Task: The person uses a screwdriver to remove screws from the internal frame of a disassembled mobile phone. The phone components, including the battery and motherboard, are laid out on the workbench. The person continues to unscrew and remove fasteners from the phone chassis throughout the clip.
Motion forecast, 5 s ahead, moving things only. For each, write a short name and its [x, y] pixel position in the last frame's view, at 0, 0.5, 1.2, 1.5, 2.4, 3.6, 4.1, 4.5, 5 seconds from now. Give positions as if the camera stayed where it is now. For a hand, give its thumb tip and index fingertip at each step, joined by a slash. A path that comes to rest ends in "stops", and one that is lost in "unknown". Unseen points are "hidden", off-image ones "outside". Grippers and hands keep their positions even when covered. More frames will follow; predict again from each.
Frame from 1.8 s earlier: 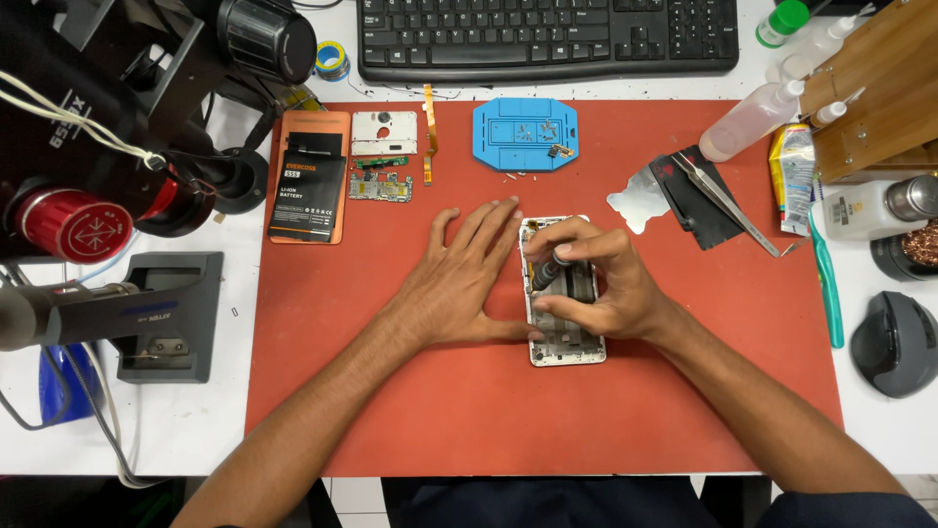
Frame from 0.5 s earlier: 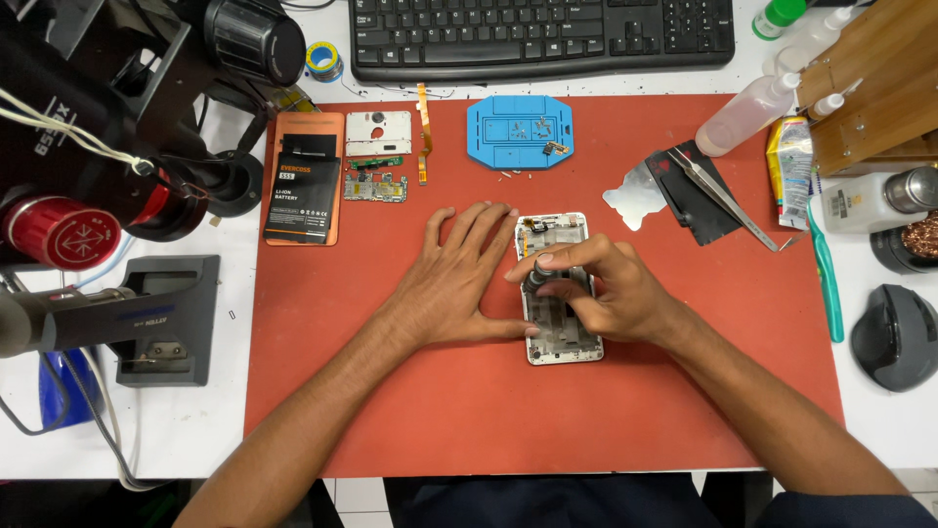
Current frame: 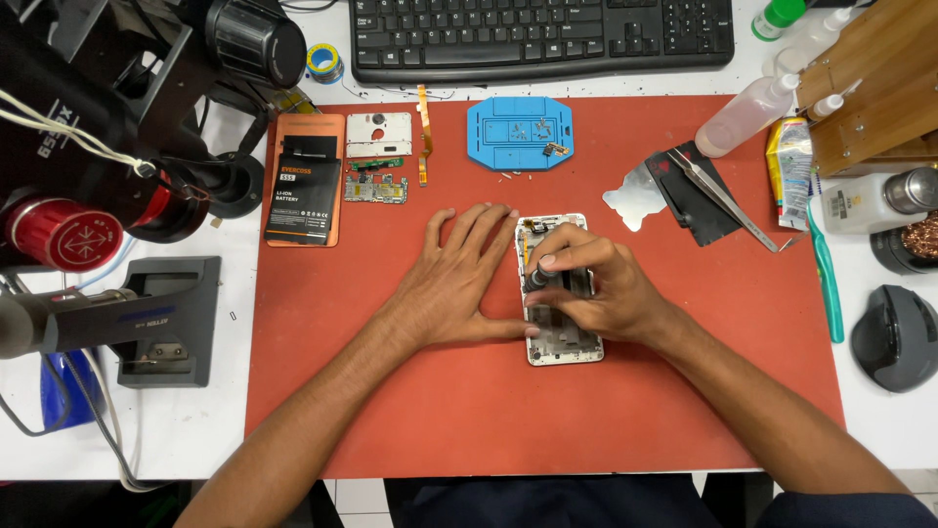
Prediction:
right hand: [531, 300]/[544, 265] [519, 311]/[528, 269] [527, 305]/[526, 268] [528, 303]/[531, 276] [531, 296]/[538, 262] [521, 306]/[535, 270] [528, 293]/[523, 270] [521, 309]/[532, 277] [530, 292]/[526, 271]

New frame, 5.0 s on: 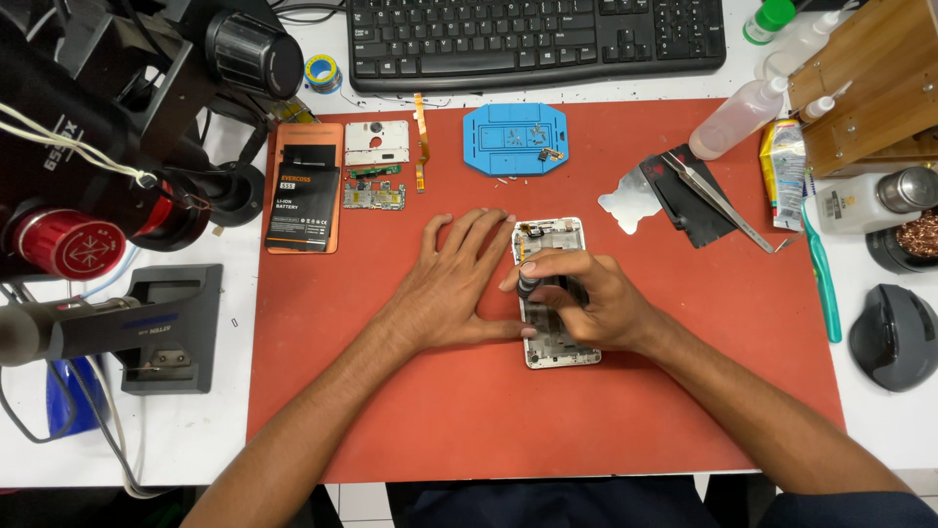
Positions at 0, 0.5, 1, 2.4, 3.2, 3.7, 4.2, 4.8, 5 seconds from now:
black precision screwdriver: [526, 285] [530, 287] [528, 286] [523, 287] [554, 239] [562, 224] [574, 140] [556, 141] [557, 142]
right hand: [526, 296]/[521, 275] [516, 327]/[535, 273] [523, 300]/[524, 275] [517, 304]/[519, 278] [554, 256]/[575, 189] [552, 246]/[589, 176] [562, 144]/[628, 105] [536, 147]/[594, 118] [536, 146]/[594, 118]

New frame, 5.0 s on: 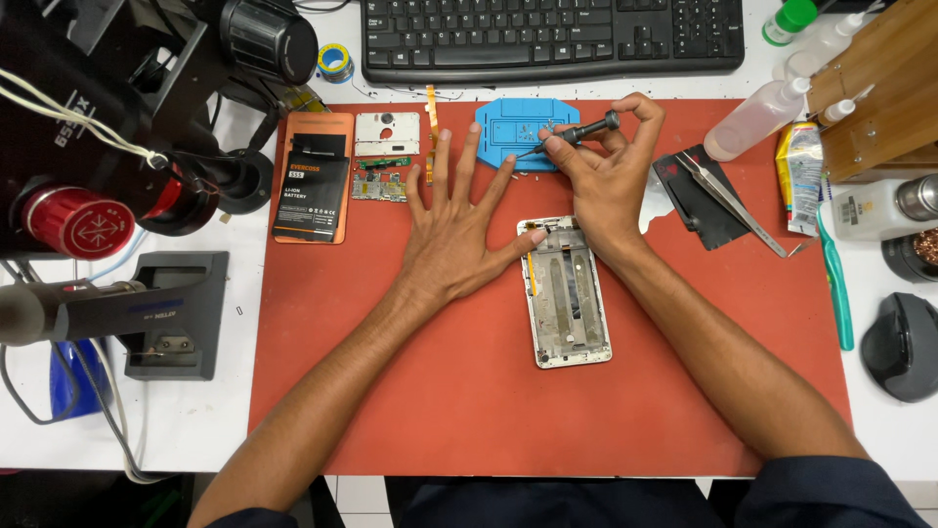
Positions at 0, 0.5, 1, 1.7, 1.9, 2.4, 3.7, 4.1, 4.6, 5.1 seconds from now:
black precision screwdriver: [572, 136] [573, 136] [587, 130] [610, 128] [599, 140] [631, 201] [583, 284] [578, 290] [587, 280] [606, 249]
white phone chassis: [564, 292] [564, 292] [564, 292] [564, 292] [566, 291] [566, 290] [549, 279] stops
left hand: [543, 236]/[518, 153] [545, 232]/[513, 152] [542, 226]/[514, 144] [544, 279]/[541, 212] [562, 320]/[565, 231] [570, 384]/[563, 228] [510, 379]/[549, 216] [515, 378]/[547, 218] stops
right hand: [550, 140]/[611, 113] [549, 140]/[614, 115] [572, 130]/[631, 105] [593, 129]/[667, 88] [581, 147]/[649, 97] [614, 209]/[670, 154] [567, 306]/[599, 238] [565, 310]/[593, 245] [584, 286]/[602, 236] [605, 237]/[622, 194]

